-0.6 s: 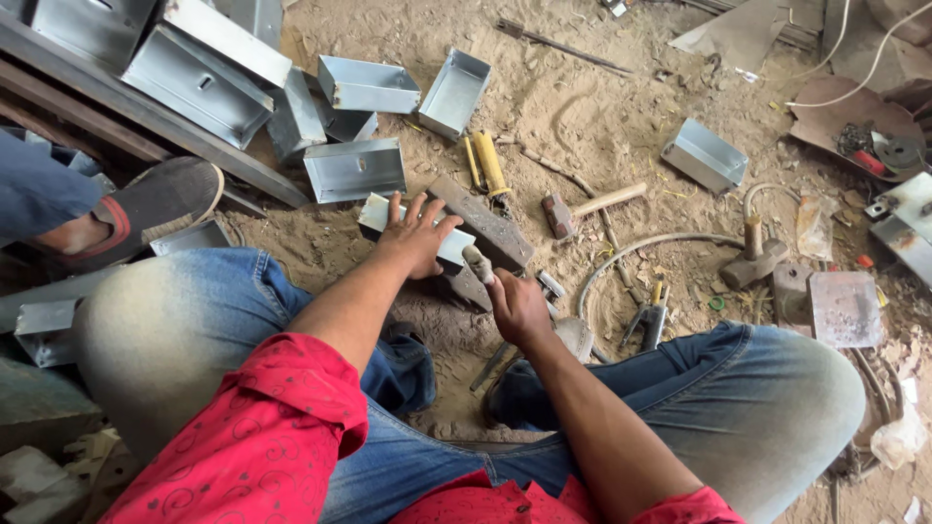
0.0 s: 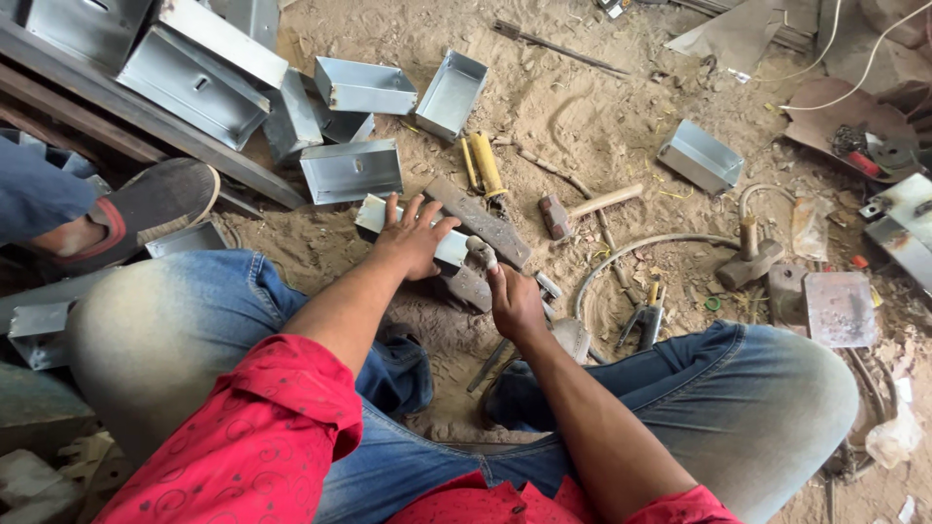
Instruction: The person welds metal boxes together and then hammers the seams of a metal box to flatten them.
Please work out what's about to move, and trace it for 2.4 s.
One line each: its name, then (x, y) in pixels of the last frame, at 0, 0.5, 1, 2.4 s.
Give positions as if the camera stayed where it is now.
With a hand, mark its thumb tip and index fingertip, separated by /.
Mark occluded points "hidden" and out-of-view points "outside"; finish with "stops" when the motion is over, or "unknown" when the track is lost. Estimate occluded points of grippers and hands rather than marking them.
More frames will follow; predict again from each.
left hand: (435, 274)/(456, 217) (437, 274)/(457, 217) (421, 262)/(457, 217) (437, 212)/(428, 226)

